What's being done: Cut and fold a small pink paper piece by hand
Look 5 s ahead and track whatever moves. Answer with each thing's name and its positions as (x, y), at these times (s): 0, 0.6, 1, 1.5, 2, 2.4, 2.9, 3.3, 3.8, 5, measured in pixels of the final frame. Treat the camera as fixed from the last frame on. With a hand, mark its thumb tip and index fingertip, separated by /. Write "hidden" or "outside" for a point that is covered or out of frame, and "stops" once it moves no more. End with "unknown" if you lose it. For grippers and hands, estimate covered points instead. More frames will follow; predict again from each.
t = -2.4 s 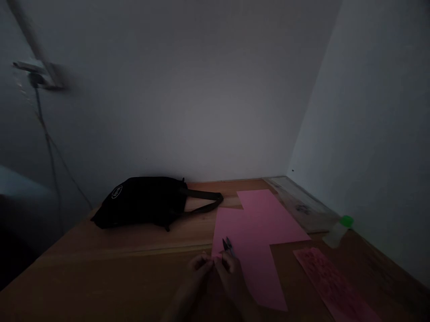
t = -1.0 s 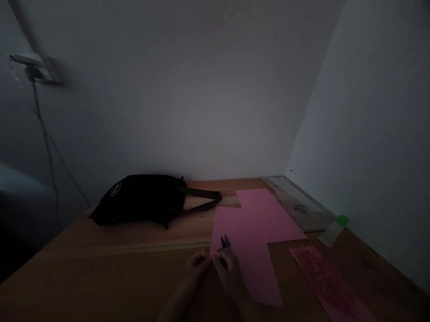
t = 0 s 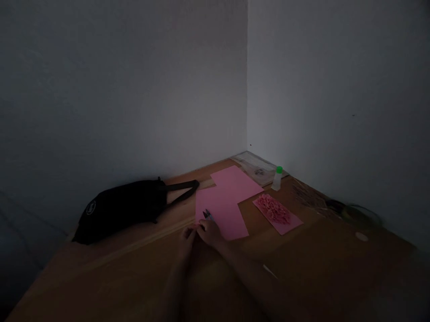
right hand: (198, 226)/(197, 232) (199, 226)/(199, 232) (200, 227)/(201, 234) stops

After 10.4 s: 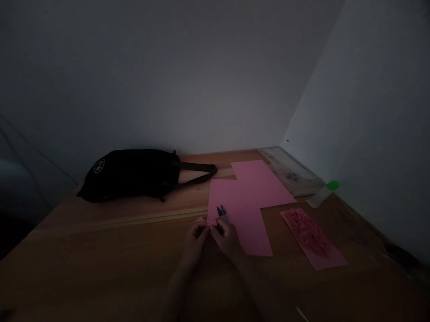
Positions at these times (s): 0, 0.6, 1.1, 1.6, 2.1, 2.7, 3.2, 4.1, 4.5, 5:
right hand: (212, 226)/(217, 232) (212, 227)/(215, 232) (213, 224)/(214, 228) (213, 226)/(216, 232) (212, 226)/(217, 232) (212, 223)/(220, 232) (212, 224)/(219, 232) (212, 224)/(211, 226) stops

